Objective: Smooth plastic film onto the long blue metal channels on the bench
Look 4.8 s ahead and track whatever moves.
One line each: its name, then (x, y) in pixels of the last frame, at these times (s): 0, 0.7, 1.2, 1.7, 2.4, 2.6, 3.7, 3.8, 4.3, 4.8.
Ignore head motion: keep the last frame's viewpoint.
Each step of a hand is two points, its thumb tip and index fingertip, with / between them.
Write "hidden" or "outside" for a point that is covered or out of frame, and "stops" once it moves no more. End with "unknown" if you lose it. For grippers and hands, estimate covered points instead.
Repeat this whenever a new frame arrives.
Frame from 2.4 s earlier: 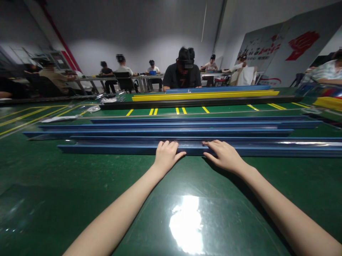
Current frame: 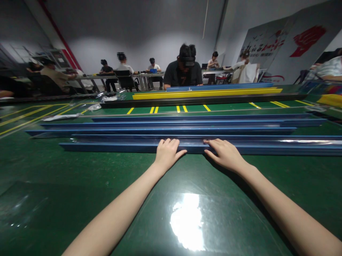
long blue metal channel: (205, 145) (205, 145) (205, 146) (205, 146) (222, 145) stops
right hand: (206, 151)/(204, 143) (206, 151)/(204, 143) (205, 148)/(206, 149) (207, 147)/(209, 149) (227, 147)/(229, 148) (227, 148)/(226, 148) (212, 148)/(223, 146) (212, 148)/(223, 146) (210, 149)/(217, 147) (211, 148)/(219, 147)

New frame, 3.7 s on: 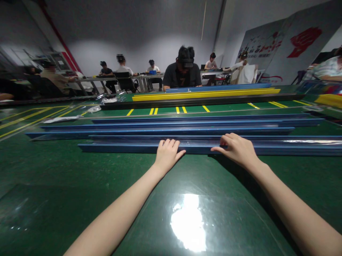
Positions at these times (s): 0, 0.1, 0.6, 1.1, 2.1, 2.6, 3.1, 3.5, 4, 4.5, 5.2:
right hand: (212, 148)/(222, 147) (212, 148)/(222, 147) (210, 149)/(216, 147) (211, 149)/(218, 147) (205, 153)/(206, 148) stops

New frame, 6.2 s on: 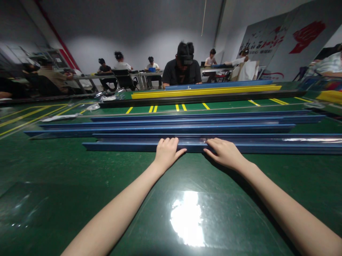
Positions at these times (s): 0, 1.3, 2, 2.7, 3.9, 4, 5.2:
long blue metal channel: (226, 144) (226, 144) (226, 144) (226, 144) (238, 144) stops
right hand: (206, 150)/(205, 145) (206, 149)/(206, 146) (203, 149)/(203, 145) (199, 146)/(199, 147) (220, 146)/(221, 148) (220, 146)/(221, 148) (207, 150)/(210, 147)

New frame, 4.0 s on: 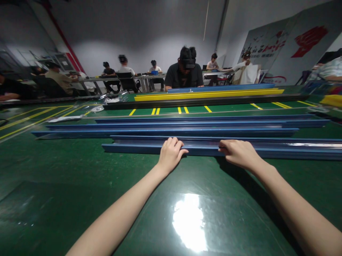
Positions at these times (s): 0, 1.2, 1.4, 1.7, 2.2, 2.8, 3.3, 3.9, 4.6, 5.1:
right hand: (222, 149)/(223, 151) (209, 153)/(213, 150) (209, 153)/(211, 149) (209, 153)/(211, 149) (209, 152)/(211, 149) (209, 153)/(211, 149) (209, 153)/(211, 149) (209, 152)/(214, 151) (211, 151)/(217, 153) (207, 155)/(213, 155)

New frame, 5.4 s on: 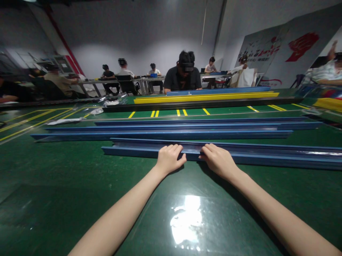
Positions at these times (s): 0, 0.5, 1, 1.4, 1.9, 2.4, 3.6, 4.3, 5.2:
long blue metal channel: (238, 154) (243, 154) (250, 153) stops
left hand: (184, 154)/(181, 152) (185, 154)/(183, 152) (189, 155)/(181, 152) (189, 155)/(181, 153) (189, 155)/(182, 152) stops
right hand: (201, 156)/(204, 156) (211, 154)/(213, 156) (221, 154)/(221, 155) (205, 153)/(208, 153) (206, 152)/(210, 153) (211, 153)/(215, 155) (205, 161)/(197, 150) stops

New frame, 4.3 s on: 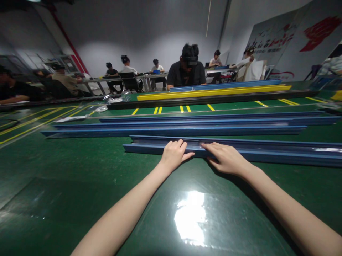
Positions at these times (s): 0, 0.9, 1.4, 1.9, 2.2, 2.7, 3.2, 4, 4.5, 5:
right hand: (209, 158)/(200, 147) (210, 157)/(201, 149) (210, 156)/(202, 149) (210, 156)/(201, 149) (210, 156)/(202, 149) (209, 156)/(202, 149) (210, 156)/(202, 148) (210, 156)/(201, 147) (206, 157)/(201, 147) (204, 154)/(202, 148)

